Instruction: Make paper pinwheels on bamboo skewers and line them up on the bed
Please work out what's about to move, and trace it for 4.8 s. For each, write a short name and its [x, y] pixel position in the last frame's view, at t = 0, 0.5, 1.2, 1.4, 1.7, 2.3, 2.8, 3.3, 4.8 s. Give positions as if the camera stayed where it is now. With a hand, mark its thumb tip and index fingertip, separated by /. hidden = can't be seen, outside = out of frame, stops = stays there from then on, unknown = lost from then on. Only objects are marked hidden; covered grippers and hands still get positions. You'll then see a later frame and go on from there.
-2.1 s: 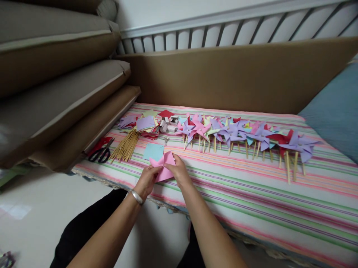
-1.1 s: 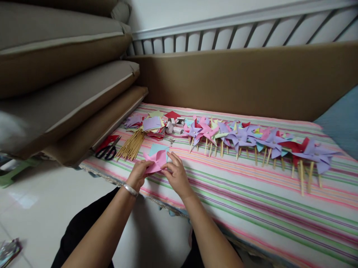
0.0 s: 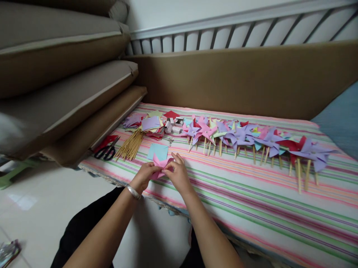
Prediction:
pink paper pinwheel: [161, 166] [162, 168] [169, 182] [169, 179] [171, 170] [165, 169] [155, 163] [157, 164] [163, 163]
left hand: [163, 167]/[162, 169] [163, 169]/[162, 170] [167, 180]/[165, 180] [168, 177]/[166, 176] [167, 168]/[165, 164] [166, 165]/[164, 167] [154, 161]/[153, 161] [159, 164]/[154, 167] [163, 162]/[159, 164]
right hand: [164, 170]/[165, 170] [166, 170]/[167, 164] [171, 178]/[163, 165] [171, 176]/[165, 162] [172, 167]/[173, 155] [170, 164]/[171, 155] [165, 173]/[159, 164] [165, 169]/[162, 168] [172, 163]/[172, 161]

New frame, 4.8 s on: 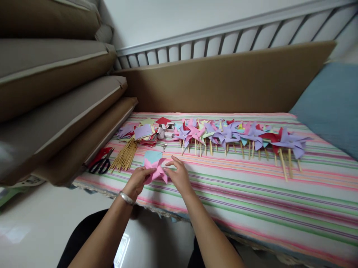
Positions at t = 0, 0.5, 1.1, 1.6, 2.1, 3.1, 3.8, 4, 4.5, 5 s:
pink paper pinwheel: [157, 170] [144, 142] [136, 142] [141, 144] [157, 147] [157, 149] stops
small metal thumbtack: hidden hidden hidden [160, 152] [168, 147] [160, 151] [159, 151] [159, 151] [160, 151] hidden
left hand: [157, 168]/[153, 171] [145, 143]/[142, 148] [136, 141]/[135, 146] [141, 144]/[141, 147] [158, 146]/[158, 147] [159, 148]/[160, 146] [158, 147]/[160, 147] [158, 148]/[159, 146] [158, 148]/[161, 147] [160, 150]/[162, 149]
right hand: [166, 168]/[166, 166] [171, 158]/[169, 158] [164, 150]/[163, 151] [160, 151]/[163, 154] [170, 148]/[169, 147] [162, 151]/[161, 151] [161, 151]/[160, 152] [161, 151]/[160, 152] [161, 151]/[162, 152] [161, 151]/[163, 152]

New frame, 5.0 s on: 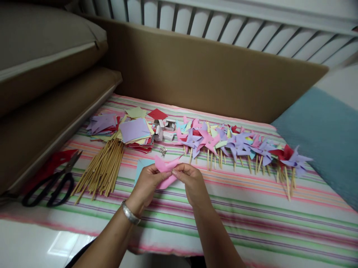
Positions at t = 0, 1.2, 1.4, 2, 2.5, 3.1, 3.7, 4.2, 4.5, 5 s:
pink paper pinwheel: [167, 170] [149, 162] [99, 144] [43, 145] [96, 147] [171, 172] [171, 172] [166, 171] [164, 171] [162, 171]
bamboo skewer: hidden hidden hidden hidden [135, 181] [169, 161] [170, 163] [166, 163] [163, 164] [161, 163]
left hand: [173, 172]/[173, 167] [151, 161]/[150, 159] [104, 146]/[101, 146] [53, 145]/[47, 152] [97, 148]/[97, 144] [164, 169]/[167, 169] [164, 167]/[169, 166] [159, 166]/[164, 166] [157, 167]/[161, 166] [156, 167]/[159, 166]
right hand: [173, 171]/[174, 172] [173, 164]/[173, 159] [149, 167]/[149, 164] [120, 158]/[122, 162] [133, 167]/[140, 167] [171, 162]/[171, 164] [176, 165]/[171, 165] [173, 168]/[166, 164] [170, 169]/[163, 164] [169, 169]/[161, 164]

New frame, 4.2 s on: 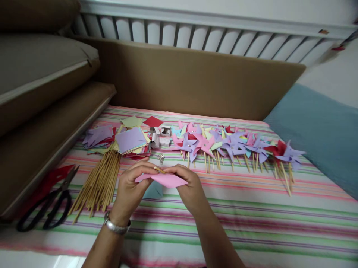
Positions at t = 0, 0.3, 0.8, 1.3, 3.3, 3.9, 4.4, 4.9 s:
pink paper pinwheel: [163, 179] [160, 180] [158, 180] [158, 181] [144, 170] [272, 151] [270, 153] [261, 157]
bamboo skewer: [162, 171] [159, 172] [157, 172] [157, 173] [166, 178] [272, 168] [273, 171] [264, 179]
right hand: [170, 176]/[162, 172] [167, 177]/[159, 173] [166, 177]/[158, 173] [166, 178]/[158, 173] [169, 182]/[168, 178] [266, 174]/[265, 173] [279, 176]/[280, 175] [175, 180]/[172, 177]

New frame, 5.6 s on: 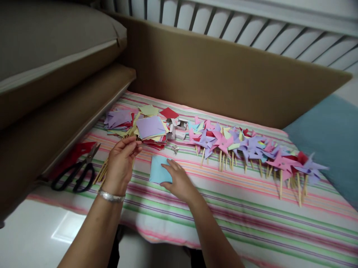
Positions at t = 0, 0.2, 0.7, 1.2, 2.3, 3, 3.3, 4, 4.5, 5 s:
light blue paper square: [161, 170] [160, 170] [162, 167] [164, 162] [161, 157] [166, 155] [177, 151] [160, 156] [166, 158] [169, 160]
left hand: [138, 143]/[135, 138] [140, 144]/[138, 140] [140, 144]/[139, 140] [146, 147]/[145, 145] [155, 153]/[158, 150] [160, 150]/[163, 148] [161, 151]/[161, 149] [156, 155]/[157, 153] [164, 156]/[164, 157] [169, 160]/[169, 160]
right hand: [162, 185]/[162, 165] [156, 186]/[158, 167] [156, 178]/[155, 172] [169, 166]/[164, 164] [169, 171]/[165, 170] [169, 166]/[168, 163] [180, 163]/[178, 163] [168, 172]/[162, 168] [168, 169]/[170, 171] [171, 166]/[173, 168]

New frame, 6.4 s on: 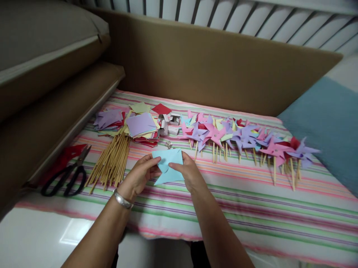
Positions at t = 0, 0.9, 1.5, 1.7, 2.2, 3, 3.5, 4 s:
light blue paper square: [168, 165] [154, 157] [153, 156] [156, 156] [160, 158] [158, 158] [164, 162] [161, 163]
left hand: [163, 159]/[162, 157] [154, 156]/[153, 155] [153, 156]/[152, 154] [156, 158]/[156, 157] [163, 161]/[163, 161] [160, 160]/[159, 159] [167, 164]/[167, 161] [162, 159]/[160, 162]
right hand: [169, 163]/[172, 153] [170, 159]/[174, 146] [163, 168]/[157, 169] [162, 167]/[160, 168] [164, 165]/[165, 167] [164, 164]/[163, 166] [166, 162]/[165, 162] [165, 163]/[164, 165]

